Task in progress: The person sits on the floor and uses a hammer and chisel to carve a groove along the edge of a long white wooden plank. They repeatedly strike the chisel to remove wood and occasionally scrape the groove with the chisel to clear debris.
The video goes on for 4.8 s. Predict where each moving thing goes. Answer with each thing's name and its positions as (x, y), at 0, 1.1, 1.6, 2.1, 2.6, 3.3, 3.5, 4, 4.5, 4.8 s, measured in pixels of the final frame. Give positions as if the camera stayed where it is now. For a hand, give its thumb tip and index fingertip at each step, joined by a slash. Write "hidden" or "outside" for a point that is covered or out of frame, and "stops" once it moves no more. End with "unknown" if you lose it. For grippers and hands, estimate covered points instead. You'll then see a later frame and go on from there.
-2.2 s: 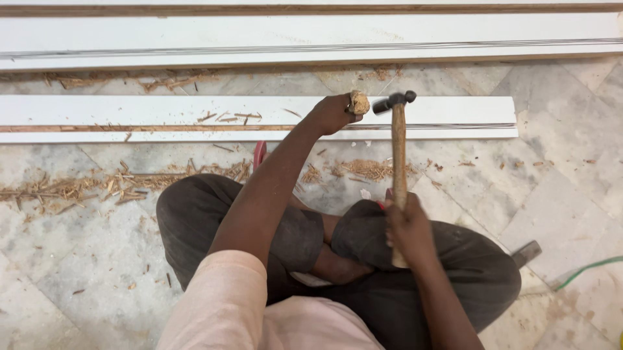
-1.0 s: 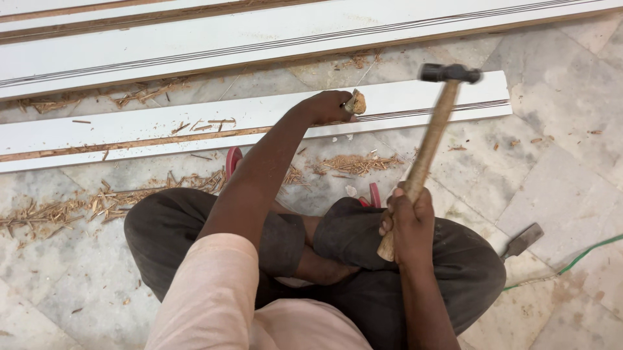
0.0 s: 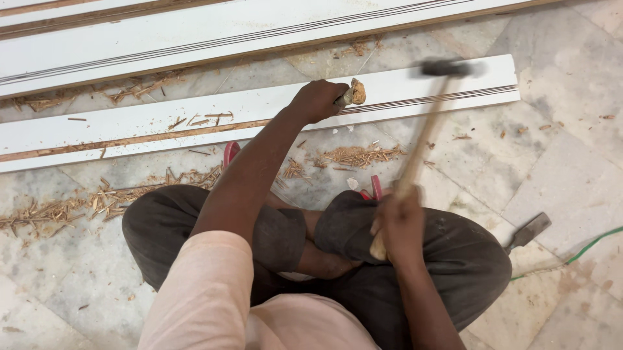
ball-peen hammer with wooden handle: (420, 146) (380, 163) (431, 171) (421, 172) (420, 169) (417, 176) (419, 176) (420, 172) (406, 172) (398, 170)
chisel with worn wooden handle: (343, 99) (317, 118) (357, 169) (356, 168) (355, 163) (351, 161) (353, 157) (350, 155) (304, 105) (322, 105)
left hand: (339, 107)/(341, 98) (314, 120)/(316, 114) (364, 178)/(379, 169) (362, 176)/(377, 166) (362, 171)/(377, 163) (360, 168)/(370, 160) (357, 165)/(371, 154) (354, 162)/(366, 154) (314, 110)/(309, 102) (325, 112)/(324, 101)
right hand: (383, 193)/(386, 193) (369, 200)/(369, 196) (416, 187)/(412, 188) (410, 187)/(407, 189) (409, 186)/(407, 188) (408, 190)/(403, 191) (409, 190)/(406, 190) (408, 189)/(405, 188) (393, 190)/(392, 194) (384, 193)/(383, 195)

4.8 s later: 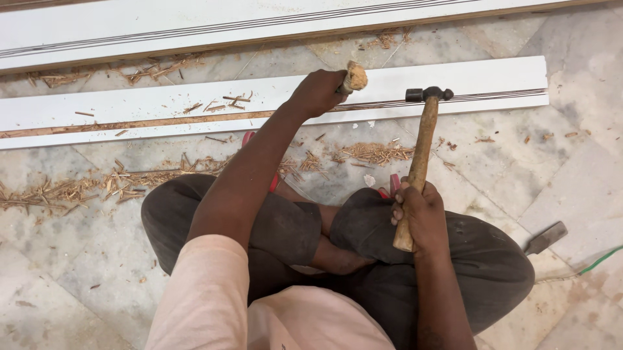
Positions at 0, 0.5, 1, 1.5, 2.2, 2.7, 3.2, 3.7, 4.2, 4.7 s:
ball-peen hammer with wooden handle: (421, 161) (441, 141) (400, 152) (461, 136) (450, 129) (462, 128) (440, 136) (418, 143) (385, 157) (425, 149)
chisel with worn wooden handle: (343, 88) (360, 90) (357, 94) (356, 91) (360, 88) (356, 90) (349, 87) (339, 91) (338, 93) (333, 86)
left hand: (346, 96)/(345, 84) (355, 100)/(357, 94) (347, 101)/(349, 97) (349, 100)/(353, 92) (351, 100)/(354, 93) (348, 100)/(350, 93) (345, 99)/(345, 89) (337, 103)/(338, 93) (330, 105)/(332, 97) (333, 98)/(330, 87)
right hand: (405, 184)/(403, 186) (405, 187)/(408, 179) (388, 185)/(389, 180) (419, 187)/(423, 170) (411, 178)/(413, 171) (416, 180)/(419, 167) (399, 179)/(404, 172) (386, 187)/(390, 178) (375, 192)/(380, 187) (401, 186)/(402, 175)

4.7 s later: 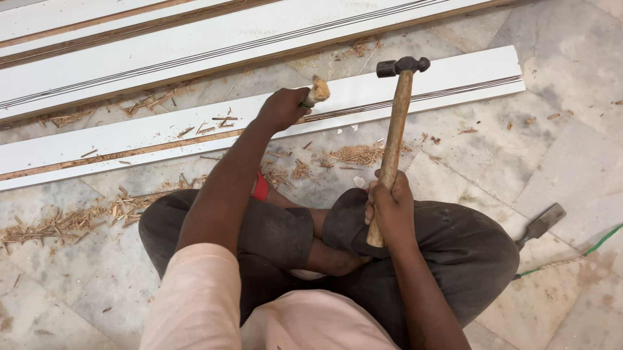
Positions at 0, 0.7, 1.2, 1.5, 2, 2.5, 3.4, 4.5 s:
ball-peen hammer with wooden handle: (393, 146) (362, 152) (363, 153) (364, 154) (351, 165) (397, 140) (389, 125) (400, 144)
chisel with worn wooden handle: (308, 100) (315, 102) (313, 102) (314, 101) (295, 110) (318, 91) (310, 101) (331, 85)
left hand: (309, 111)/(306, 101) (316, 112)/(317, 102) (312, 113)/(314, 101) (312, 112)/(313, 102) (295, 118)/(295, 111) (318, 104)/(317, 86) (311, 111)/(310, 101) (338, 93)/(331, 81)
right hand: (374, 184)/(376, 174) (354, 190)/(355, 182) (353, 190)/(357, 185) (356, 187)/(362, 183) (347, 197)/(347, 192) (379, 178)/(379, 173) (371, 170)/(374, 161) (380, 167)/(381, 168)

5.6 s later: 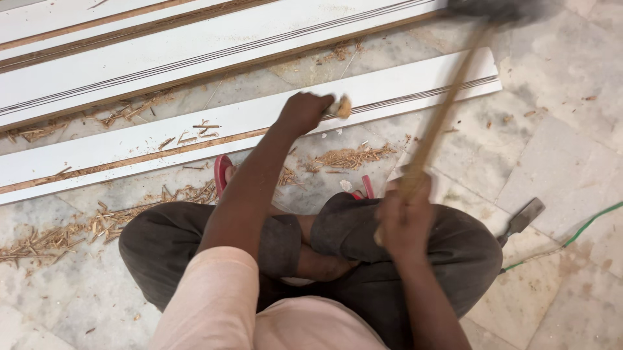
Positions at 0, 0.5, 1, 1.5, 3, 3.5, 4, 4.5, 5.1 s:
ball-peen hammer with wooden handle: (438, 117) (456, 111) (421, 126) (391, 139) (403, 148) (423, 138) (432, 133) (426, 135) (437, 134)
chisel with worn wooden handle: (326, 111) (323, 87) (329, 98) (328, 98) (344, 102) (341, 99) (339, 97) (334, 97) (332, 95)
left hand: (329, 111)/(329, 103) (327, 98)/(325, 86) (333, 104)/(329, 96) (334, 106)/(326, 100) (337, 111)/(343, 103) (335, 108)/(341, 98) (333, 108)/(337, 99) (330, 108)/(333, 98) (332, 108)/(332, 95)
right hand: (391, 189)/(397, 178) (404, 184)/(410, 166) (391, 185)/(394, 169) (377, 191)/(380, 178) (387, 184)/(387, 176) (398, 180)/(399, 171) (403, 176)/(404, 165) (400, 176)/(400, 165) (406, 175)/(407, 165)

